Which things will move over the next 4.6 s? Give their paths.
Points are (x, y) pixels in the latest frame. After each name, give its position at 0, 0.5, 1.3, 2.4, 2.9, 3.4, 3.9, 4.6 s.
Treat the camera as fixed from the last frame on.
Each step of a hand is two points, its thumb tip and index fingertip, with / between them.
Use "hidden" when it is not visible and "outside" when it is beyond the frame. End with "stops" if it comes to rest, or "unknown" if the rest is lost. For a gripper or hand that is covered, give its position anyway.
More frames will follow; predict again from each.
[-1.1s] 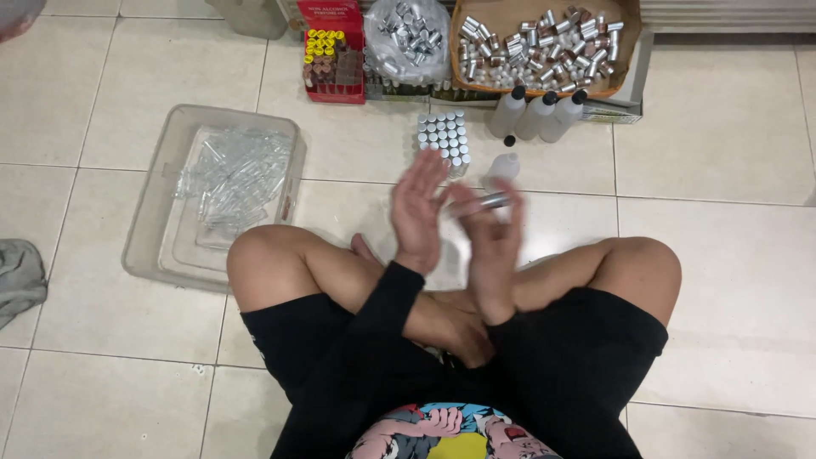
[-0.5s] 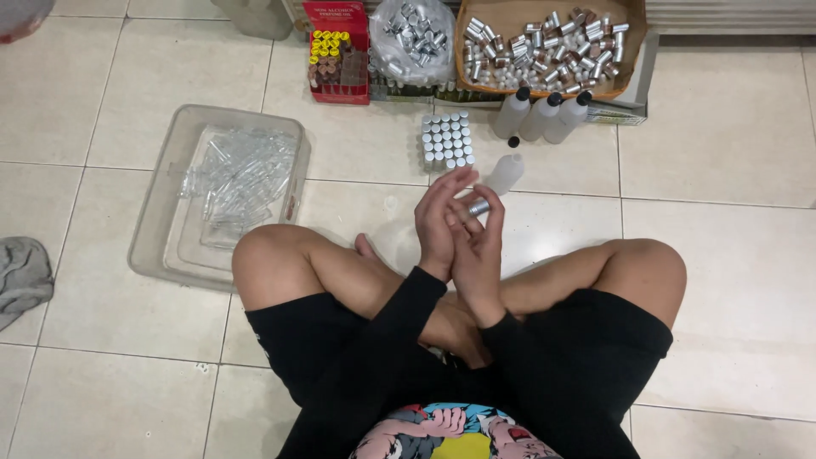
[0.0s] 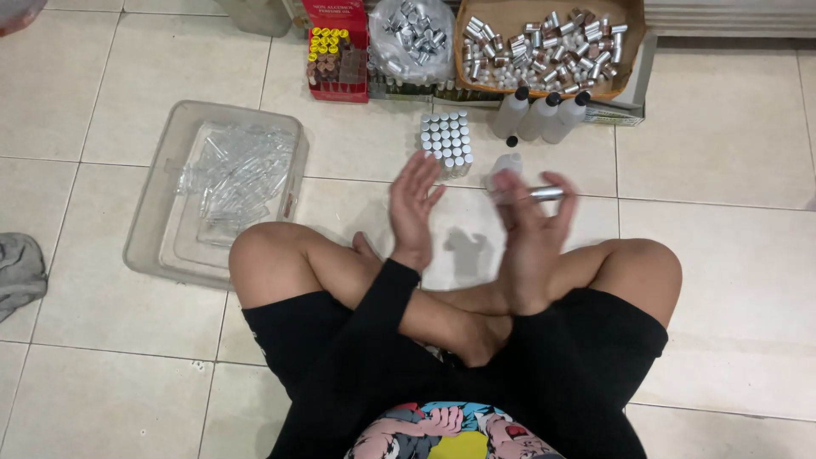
small glass vial with silver cap: (530, 195) (599, 163) (465, 217) (459, 219) (456, 213) (544, 190) (553, 178) (471, 206)
left hand: (403, 171)/(421, 149) (351, 174)/(365, 153) (437, 184)/(460, 161) (434, 178)/(456, 152) (424, 172)/(438, 137) (365, 176)/(381, 147) (358, 177)/(375, 149) (457, 216)/(460, 198)
right hand: (522, 188)/(548, 174) (595, 157)/(625, 139) (453, 214)/(471, 208) (449, 213)/(464, 211) (447, 208)/(465, 206) (556, 177)/(563, 179) (564, 166)/(570, 165) (467, 208)/(472, 197)

